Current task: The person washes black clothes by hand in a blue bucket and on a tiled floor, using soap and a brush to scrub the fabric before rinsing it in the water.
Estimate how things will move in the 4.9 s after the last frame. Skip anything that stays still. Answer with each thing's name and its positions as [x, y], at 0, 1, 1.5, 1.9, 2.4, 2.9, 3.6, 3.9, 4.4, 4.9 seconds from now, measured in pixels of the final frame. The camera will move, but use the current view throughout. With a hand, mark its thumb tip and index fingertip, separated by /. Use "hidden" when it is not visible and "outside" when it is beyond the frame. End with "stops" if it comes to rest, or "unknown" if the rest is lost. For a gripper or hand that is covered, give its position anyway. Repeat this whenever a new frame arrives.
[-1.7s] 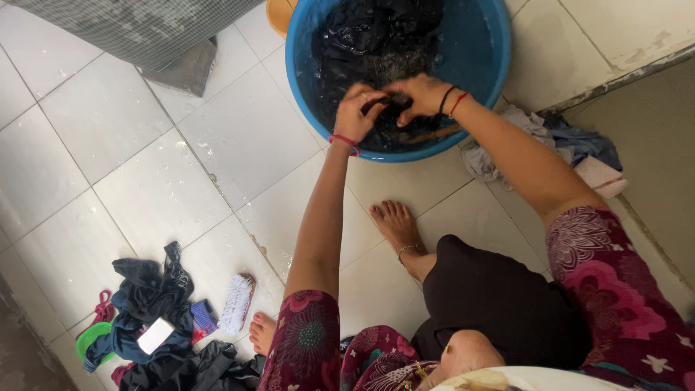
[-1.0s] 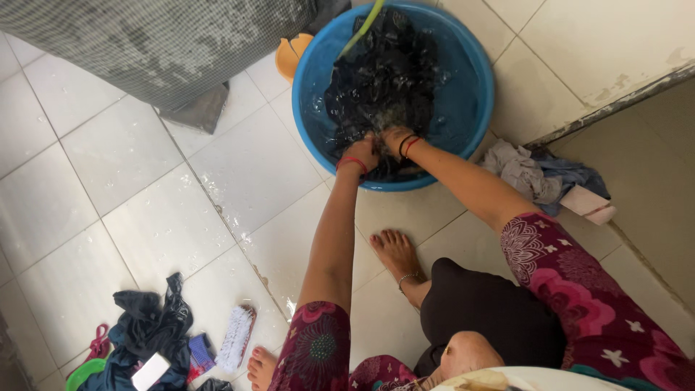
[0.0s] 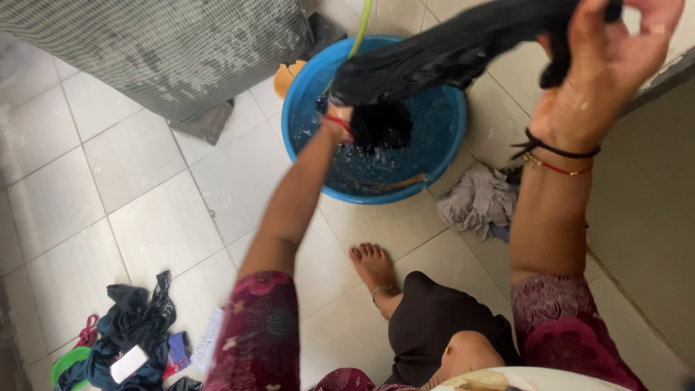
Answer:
wet black garment: [418, 65] [410, 17] hidden hidden hidden hidden hidden hidden hidden hidden
dark leggings: [128, 331] [128, 331] [128, 331] [128, 331] [128, 331] outside [143, 252] [228, 268] [252, 219] [259, 226]
white soap bar: [128, 364] [128, 364] [128, 364] [128, 364] [128, 364] [166, 365] [276, 212] [319, 188] [312, 190] [286, 170]
left hand: [361, 77]/[356, 61] [337, 3]/[392, 34] unknown
right hand: [578, 13]/[601, 4] [399, 33]/[399, 11] unknown

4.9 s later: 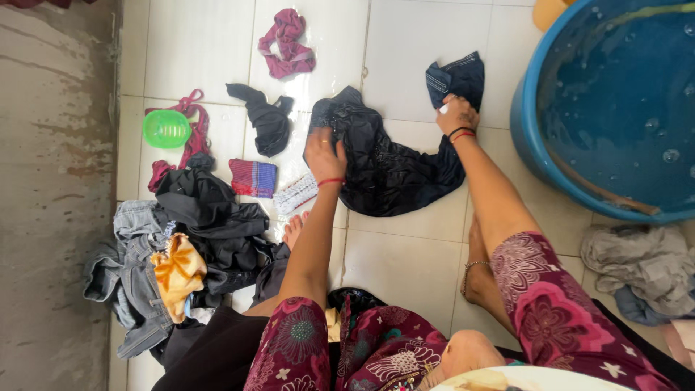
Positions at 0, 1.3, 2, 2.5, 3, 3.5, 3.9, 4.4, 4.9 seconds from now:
dark leggings: [386, 163] [408, 144] [429, 174] [427, 152] [380, 142] [414, 130] [431, 145] [396, 142] [369, 6]
white soap bar: [444, 109] [520, 90] [466, 124] [560, 85] [523, 113] [514, 108] [509, 104] hidden hidden
left hand: [345, 143]/[332, 138] [354, 134]/[312, 133] [440, 151]/[422, 148] [360, 139]/[349, 160] [287, 87]/[258, 124] [358, 170]/[345, 151] [388, 140]/[376, 113] [364, 110]/[352, 102] [338, 60]/[333, 54]
right hand: [440, 108]/[448, 98] [492, 133]/[499, 85] [444, 169]/[448, 124] [515, 137]/[523, 90] [504, 151]/[508, 107] [515, 140]/[510, 115] [458, 124]/[461, 95] [436, 118]/[437, 98] [478, 16]/[474, 5]

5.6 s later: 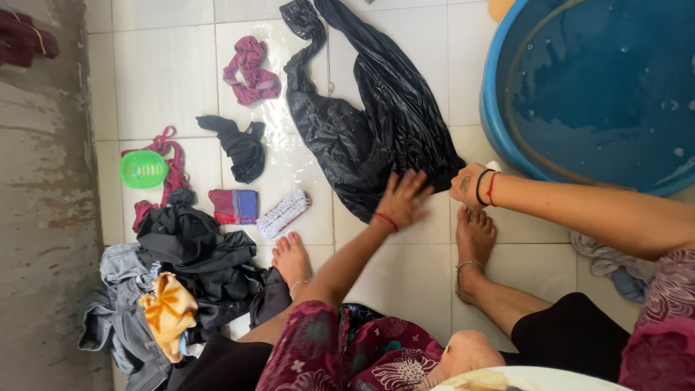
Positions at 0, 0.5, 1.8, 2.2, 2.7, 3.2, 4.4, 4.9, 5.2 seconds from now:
dark leggings: [375, 125] [371, 128] [368, 147] [372, 150] [380, 144] [379, 147] [376, 172] [374, 164] [376, 156]
white soap bar: [492, 167] [403, 145] [387, 126] [376, 115] [330, 135] [400, 149] [372, 133] [342, 113] [375, 153]
left hand: [429, 213]/[431, 186] [391, 217]/[388, 192] [392, 237]/[401, 219] [395, 246]/[411, 233] [398, 248]/[413, 239] [405, 249]/[420, 238] [417, 277]/[413, 268] [420, 280]/[419, 263] [394, 217]/[388, 200]
right hand: [476, 196]/[475, 193] [539, 65]/[542, 54] [383, 132]/[384, 119] [366, 131]/[362, 111] [324, 147]/[322, 130] [395, 158]/[394, 137] [363, 148]/[362, 127] [337, 126]/[332, 105] [373, 167]/[363, 149]

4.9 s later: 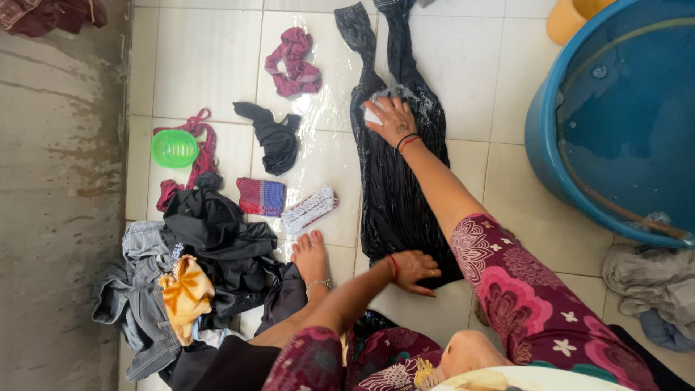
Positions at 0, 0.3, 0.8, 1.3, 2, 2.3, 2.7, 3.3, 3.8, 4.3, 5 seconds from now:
dark leggings: [400, 168] [402, 161] [399, 189] [396, 190] [403, 196] [404, 195] [400, 197] [403, 198] [405, 198] [411, 194] [400, 195]
white soap bar: [374, 114] [403, 157] [398, 230] [381, 228] [385, 162] [392, 162] [405, 161] [388, 172] [411, 156] [405, 178] [387, 187]
left hand: [433, 291]/[433, 274] [413, 225]/[408, 207] [433, 282]/[418, 278] [433, 283]/[418, 280] [373, 95]/[355, 100] [345, 66]/[336, 67] [358, 73]/[337, 68] [331, 44]/[325, 45] [403, 170]/[400, 166] [414, 78]/[409, 76] [415, 223]/[411, 211]
right hand: [366, 126]/[365, 104] [398, 171]/[391, 153] [398, 246]/[384, 231] [375, 234]/[375, 225] [385, 164]/[383, 153] [383, 164]/[384, 157] [392, 163]/[404, 148] [379, 172]/[386, 154] [405, 153]/[410, 139] [396, 176]/[400, 162] [382, 199]/[375, 174]

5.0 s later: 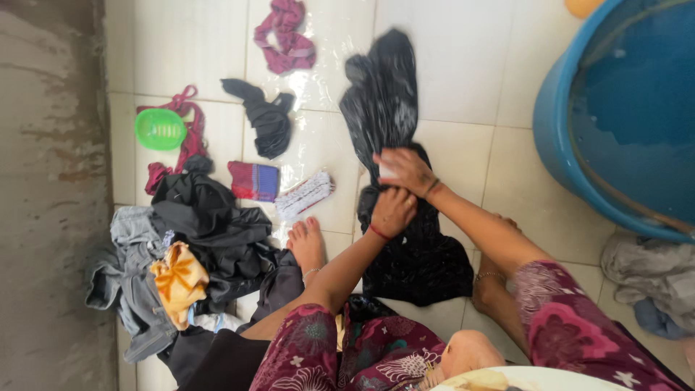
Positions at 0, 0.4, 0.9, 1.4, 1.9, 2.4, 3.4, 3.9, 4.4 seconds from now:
dark leggings: [400, 179] [397, 193] [396, 193] [394, 188] [406, 232] [409, 245] [406, 207] [406, 195] [411, 222]
white soap bar: [387, 171] [373, 93] [371, 105] [262, 133] [229, 130] stops
left hand: [415, 207]/[411, 196] [417, 229]/[415, 222] [420, 230]/[418, 222] [414, 213]/[411, 190] [394, 183]/[386, 173] [398, 207]/[396, 189] [415, 204]/[395, 179] [409, 203]/[391, 179] [409, 229]/[398, 207]
right hand: [381, 183]/[375, 157] [358, 112]/[353, 89] [349, 128]/[347, 108] [288, 125]/[283, 99] [390, 162]/[390, 145] [403, 205]/[403, 189] [401, 217]/[411, 180] [408, 214]/[409, 174] [409, 234]/[410, 201]

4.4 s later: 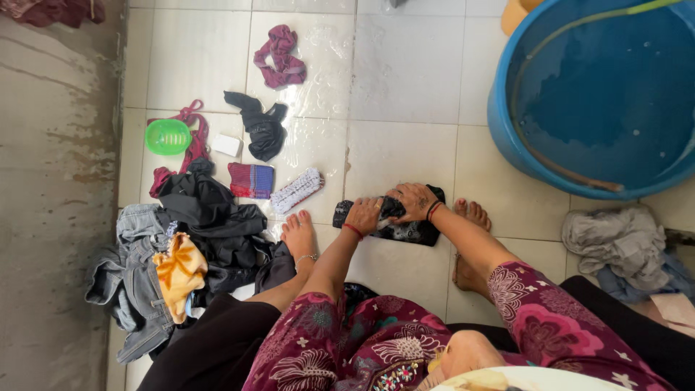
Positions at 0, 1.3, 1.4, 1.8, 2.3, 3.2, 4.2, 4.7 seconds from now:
dark leggings: [393, 215] [376, 177] [376, 177] [373, 166] [372, 161] [371, 138] stops
red scrub brush with white bristles: [296, 190] [292, 194] [303, 179] [404, 183] [405, 177] [406, 145] [415, 155] [441, 126]
left hand: [391, 219]/[380, 200] [285, 200]/[276, 191] [303, 198]/[286, 182] [398, 201]/[394, 170] [393, 200]/[370, 169] [374, 149]/[366, 125] [401, 213]/[363, 179] [404, 213]/[365, 178]
right hand: [391, 223]/[390, 193] [552, 163]/[566, 161] [547, 137]/[538, 137] [407, 178]/[401, 171] [507, 101]/[504, 96] [412, 165]/[413, 136] [413, 166]/[404, 148] [428, 149]/[433, 135]

